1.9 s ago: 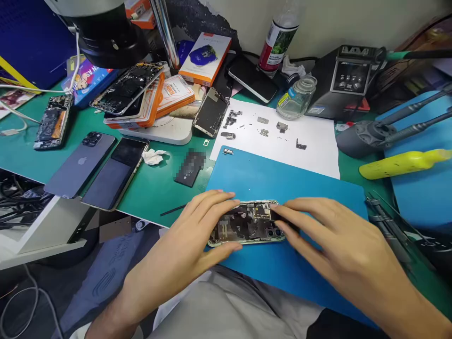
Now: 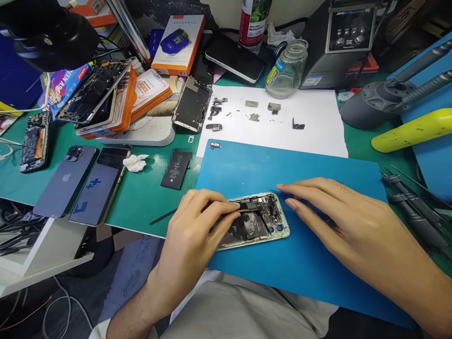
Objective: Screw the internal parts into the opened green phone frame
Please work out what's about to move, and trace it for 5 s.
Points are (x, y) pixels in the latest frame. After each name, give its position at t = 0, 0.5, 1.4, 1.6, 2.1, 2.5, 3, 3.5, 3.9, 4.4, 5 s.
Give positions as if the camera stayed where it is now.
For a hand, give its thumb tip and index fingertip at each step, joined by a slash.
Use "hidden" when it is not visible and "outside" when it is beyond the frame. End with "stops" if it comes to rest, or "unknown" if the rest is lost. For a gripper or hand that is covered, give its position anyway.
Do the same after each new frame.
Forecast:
opened green phone frame: (245, 222) (248, 220) (252, 220) (251, 219) (254, 219) (249, 219) (231, 221) (228, 221) (226, 221) (227, 223) (230, 223)
phone logic board: (242, 207) (245, 208) (250, 206) (249, 205) (252, 205) (249, 204) (222, 206) (221, 205) (221, 204) (221, 207) (226, 207)
left hand: (231, 210)/(236, 209) (233, 216)/(238, 213) (231, 211)/(242, 213) (232, 211)/(243, 212) (225, 211)/(247, 205) (226, 214)/(240, 205) (214, 213)/(221, 211) (221, 225)/(222, 211) (218, 222)/(216, 211) (218, 219)/(217, 210) (218, 220)/(222, 210)
right hand: (294, 204)/(281, 188) (297, 213)/(285, 199) (283, 234)/(269, 234) (281, 233)/(269, 235) (291, 237)/(279, 231) (290, 235)/(281, 222) (252, 205)/(240, 194) (248, 206)/(241, 194) (249, 207)/(241, 194) (254, 206)/(241, 198) (257, 208)/(246, 204)

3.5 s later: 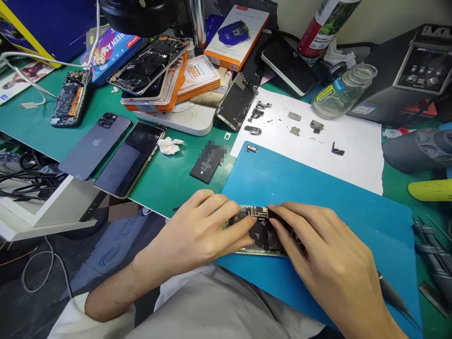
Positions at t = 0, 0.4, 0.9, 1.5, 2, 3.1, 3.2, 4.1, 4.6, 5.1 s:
opened green phone frame: (260, 231) (258, 231) (259, 232) (261, 233) (273, 235) (269, 233) (269, 233) (274, 235) (275, 237) (279, 231)
phone logic board: (254, 213) (254, 212) (255, 215) (258, 215) (276, 218) (278, 220) (277, 219) (279, 219) (280, 221) (286, 218)
dark gray precision screwdriver: (387, 292) (387, 292) (387, 292) (387, 292) (387, 292) (387, 292) (387, 292) (387, 292) (415, 292) outside
left hand: (249, 232)/(251, 218) (245, 228)/(245, 216) (247, 226)/(247, 216) (247, 226)/(251, 218) (278, 243)/(280, 221) (271, 244)/(288, 237) (276, 251)/(291, 245) (281, 247)/(274, 220) (278, 253)/(275, 221) (281, 246)/(282, 213)
right hand: (278, 221)/(274, 207) (278, 221)/(275, 207) (285, 222)/(274, 211) (288, 225)/(277, 217) (377, 250)/(361, 234) (303, 263)/(299, 259) (302, 264)/(299, 259) (410, 284)/(443, 274) (395, 282)/(390, 269) outside

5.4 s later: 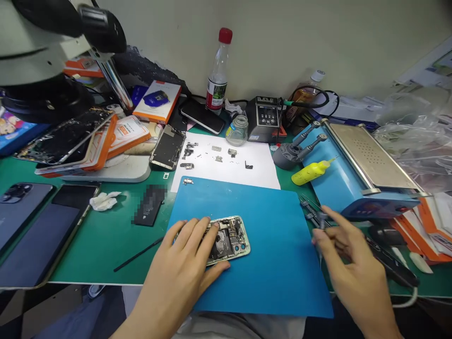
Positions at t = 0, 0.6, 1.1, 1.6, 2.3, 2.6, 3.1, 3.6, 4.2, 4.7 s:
small black L-shaped bracket: (249, 166) (249, 166) (250, 163) (252, 182) (255, 220) (255, 222) (254, 219) stops
dark gray precision screwdriver: (321, 224) (286, 213) stops
left hand: (225, 252)/(217, 224) (217, 258)/(216, 221) (216, 255)/(215, 224) (213, 253)/(214, 224) (211, 255)/(212, 226) (208, 251)/(212, 228) (202, 244)/(208, 227) (198, 239)/(205, 225) stops
right hand: (314, 228)/(324, 200) (265, 175)/(262, 167) (246, 171)/(252, 162) (252, 187)/(255, 181) (270, 238)/(264, 232) (270, 230)/(263, 224) (268, 223)/(256, 219) (262, 225)/(256, 223) (269, 222)/(261, 214) (265, 221)/(259, 215)

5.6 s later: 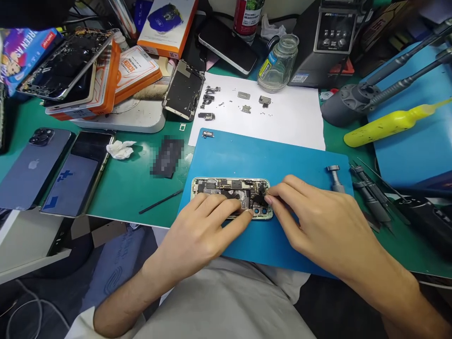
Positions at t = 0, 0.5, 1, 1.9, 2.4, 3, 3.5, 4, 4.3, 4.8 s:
opened green phone frame: (232, 199) (229, 198) (230, 198) (231, 199) (233, 199) (236, 198) (241, 196) stops
dark gray precision screwdriver: (338, 186) (338, 186) (338, 186) (338, 186) (338, 186) (341, 189) (416, 192) (383, 210) (379, 213) (379, 213)
gray precision screwdriver: hidden hidden hidden hidden hidden hidden hidden (388, 191) (388, 191) (399, 184)
left hand: (238, 217)/(250, 212) (238, 218)/(252, 211) (238, 218)/(252, 210) (244, 222)/(258, 206) (254, 231)/(258, 206) (251, 209)/(257, 209) (251, 209)/(260, 203) stops
right hand: (273, 194)/(273, 201) (266, 194)/(275, 208) (262, 191)/(276, 203) (267, 198)/(266, 202) unknown

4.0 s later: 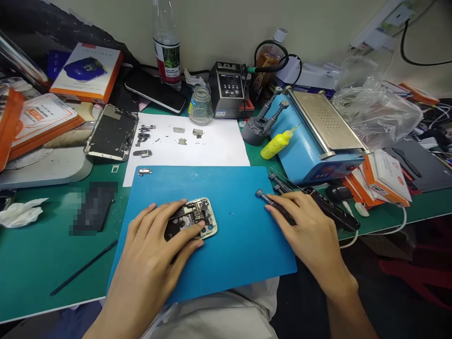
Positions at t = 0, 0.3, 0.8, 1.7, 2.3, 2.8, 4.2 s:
gray precision screwdriver: (284, 186) (284, 186) (289, 181) (244, 209) (221, 206) stops
right hand: (274, 203)/(270, 194) (295, 179)/(288, 176) (281, 179)/(286, 181) (244, 204)/(255, 169) (221, 202)/(233, 173) (220, 204)/(230, 173) (213, 211)/(215, 187)

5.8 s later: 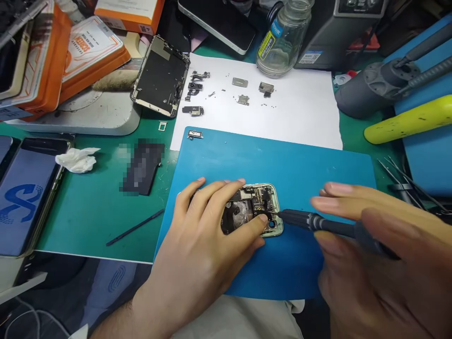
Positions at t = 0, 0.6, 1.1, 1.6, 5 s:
gray precision screwdriver: hidden (422, 218) (399, 226) (319, 226) hidden
left hand: (256, 230)/(265, 217) (258, 245)/(265, 219) (256, 245)/(267, 218) (257, 237)/(263, 218) (245, 229)/(260, 214)

